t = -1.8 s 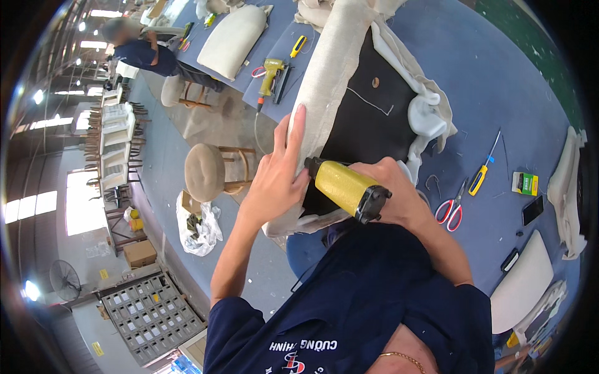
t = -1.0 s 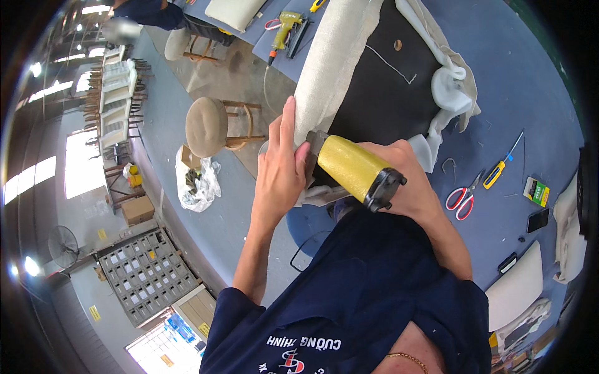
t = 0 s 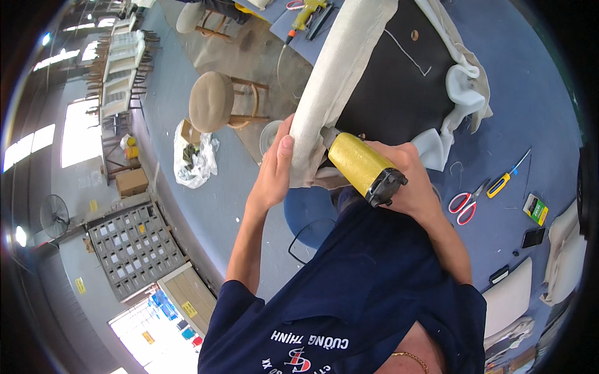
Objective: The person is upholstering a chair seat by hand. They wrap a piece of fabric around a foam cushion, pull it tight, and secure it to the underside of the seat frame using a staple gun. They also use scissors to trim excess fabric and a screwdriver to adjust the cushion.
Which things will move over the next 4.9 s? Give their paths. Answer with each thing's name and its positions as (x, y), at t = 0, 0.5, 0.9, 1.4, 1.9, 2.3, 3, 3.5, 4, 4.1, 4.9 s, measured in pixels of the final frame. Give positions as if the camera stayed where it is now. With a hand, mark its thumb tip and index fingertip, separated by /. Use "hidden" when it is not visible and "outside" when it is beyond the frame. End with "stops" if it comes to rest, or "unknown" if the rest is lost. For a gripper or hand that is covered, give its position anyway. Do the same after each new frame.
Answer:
beige fabric-covered chair seat: (386, 75) (389, 83) (435, 91) (520, 75) (517, 49) (520, 43) (522, 55) (545, 67) hidden hidden (546, 128)
yellow pneumatic staple gun: (362, 168) (356, 191) (441, 196) (515, 156) (501, 108) (517, 116) (527, 127) (521, 142) (499, 214) (496, 220) hidden
left hand: (293, 137)/(297, 113) (310, 162)/(303, 107) (367, 156)/(386, 79) (499, 63)/(493, 31) (487, 15)/(479, 21) (490, 10)/(481, 21) (493, 0)/(484, 12) (521, 44)/(507, 21) (534, 175)/(543, 137) (542, 173)/(545, 139) unknown
right hand: (357, 185)/(358, 151) (356, 206)/(359, 178) (405, 201)/(417, 179) (502, 163)/(509, 129) (500, 122)/(495, 93) (518, 133)/(510, 98) (521, 146)/(515, 107) (509, 168)/(517, 133) (492, 219)/(500, 217) (489, 223)/(495, 222) unknown

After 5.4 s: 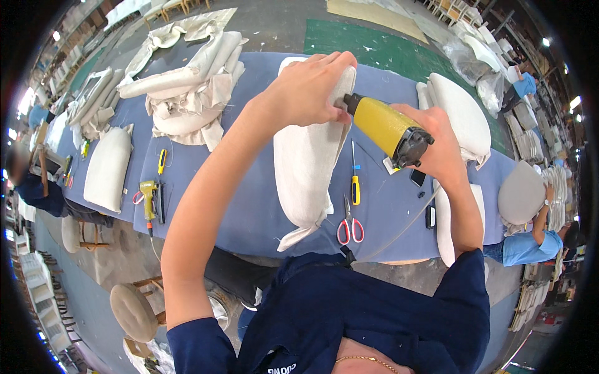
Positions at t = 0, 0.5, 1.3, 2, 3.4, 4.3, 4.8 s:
beige fabric-covered chair seat: (307, 154) (290, 156) (272, 187) (270, 176) (224, 212) (250, 212) (249, 213)
yellow pneumatic staple gun: (387, 128) (405, 154) (375, 217) (375, 217) (381, 195) (355, 143) (350, 174)
left hand: (343, 114)/(352, 68) (311, 140)/(308, 78) (243, 244)/(229, 234) (209, 168)/(185, 152) (224, 159)/(210, 105) (270, 167)/(260, 106) (268, 170)/(258, 106)
right hand: (395, 149)/(389, 114) (396, 171)/(405, 148) (375, 128)/(368, 128) (321, 161)/(337, 129) (380, 206)/(384, 191) (344, 174)/(339, 146) (333, 184)/(318, 156)

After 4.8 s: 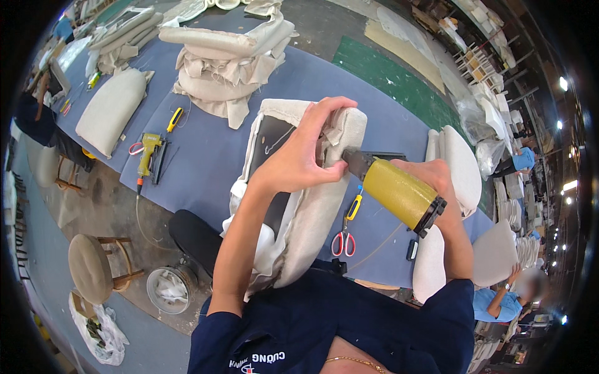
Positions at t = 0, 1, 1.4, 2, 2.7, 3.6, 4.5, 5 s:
beige fabric-covered chair seat: (298, 201) (218, 164) (242, 171) (257, 161) (249, 172) (261, 189) stops
yellow pneumatic staple gun: (398, 193) (376, 228) (381, 238) stops
thin metal upholstery needle: (377, 184) (377, 184) (377, 184) (377, 184) (377, 184) (377, 184) (352, 133) (304, 112)
left hand: (338, 167)/(352, 107) (228, 118)/(184, 81) (270, 150)/(241, 95) (272, 184)/(248, 137) (207, 181)/(185, 146) (291, 193)/(307, 178) (295, 196)/(310, 182) (295, 199)/(311, 184)
right hand: (392, 197)/(386, 170) (372, 238)/(381, 227) (357, 220)/(359, 220) (336, 248)/(332, 249) (308, 180)/(294, 177) (333, 235)/(329, 237) (340, 131)/(341, 129) (292, 114)/(291, 116)

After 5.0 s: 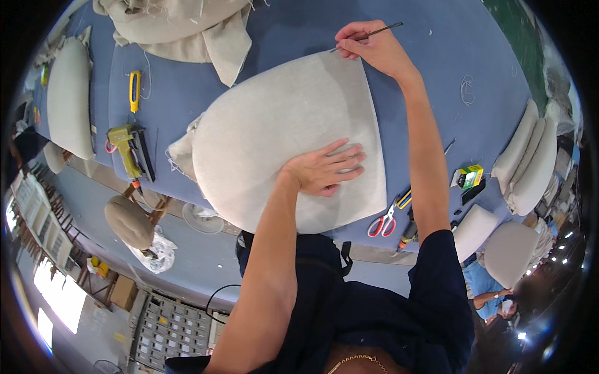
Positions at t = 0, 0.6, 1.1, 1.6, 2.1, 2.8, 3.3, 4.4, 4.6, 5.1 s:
thin metal upholstery needle: (367, 36) (351, 54) (347, 52) (404, 70) (400, 83) (371, 94) (402, 146) (394, 251) (396, 253) (386, 221)
right hand: (342, 41)/(340, 42) (342, 56)/(332, 50) (336, 53)/(327, 45) (372, 57)/(368, 50) (379, 66)/(374, 60) (367, 69)/(363, 61) (389, 127)/(386, 124) (392, 231)/(392, 226) (394, 237)/(394, 230) (379, 212)/(384, 211)

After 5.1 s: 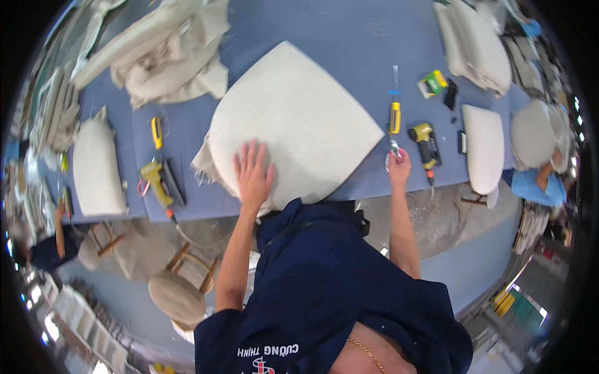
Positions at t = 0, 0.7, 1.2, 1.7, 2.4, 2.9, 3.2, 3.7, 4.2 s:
beige fabric-covered chair seat: (290, 126) (290, 126) (290, 126) (291, 120) (280, 106) (296, 118) (294, 115) (336, 108) (344, 68)
thin metal upholstery needle: (397, 157) (382, 148) stops
left hand: (268, 167)/(260, 145) (292, 162)/(295, 135) (290, 160)/(295, 135) (233, 116)/(214, 104) (189, 124)/(184, 122) (174, 151)/(171, 133) (171, 152)/(170, 131) (279, 74)/(260, 49) (268, 109)/(247, 85)
right hand: (385, 153)/(389, 151) (295, 148)/(294, 124) (294, 148)/(294, 124) (336, 159)/(347, 149) (369, 148)/(351, 138) (413, 115)/(391, 111) (412, 124)/(395, 119) (395, 178)/(383, 169) (314, 120)/(318, 125)

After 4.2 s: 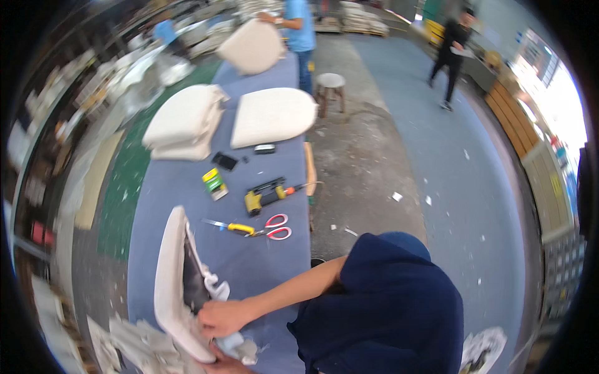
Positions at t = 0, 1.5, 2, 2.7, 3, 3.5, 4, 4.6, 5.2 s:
beige fabric-covered chair seat: (187, 290) (185, 344) (200, 354) (208, 355) (211, 349) (231, 330) (261, 298) (236, 322) (201, 323)
left hand: (208, 345)/(194, 350) outside outside outside outside outside/(245, 373) (277, 361)/(263, 359) (289, 371)/outside (250, 333)/(219, 347)
right hand: (207, 331)/(215, 325) (165, 274)/(162, 269) (171, 283)/(168, 286) (235, 333)/(204, 318) (227, 320)/(204, 300) (247, 257)/(240, 249) (253, 229)/(246, 226) (203, 248)/(196, 240) (226, 332)/(195, 312)

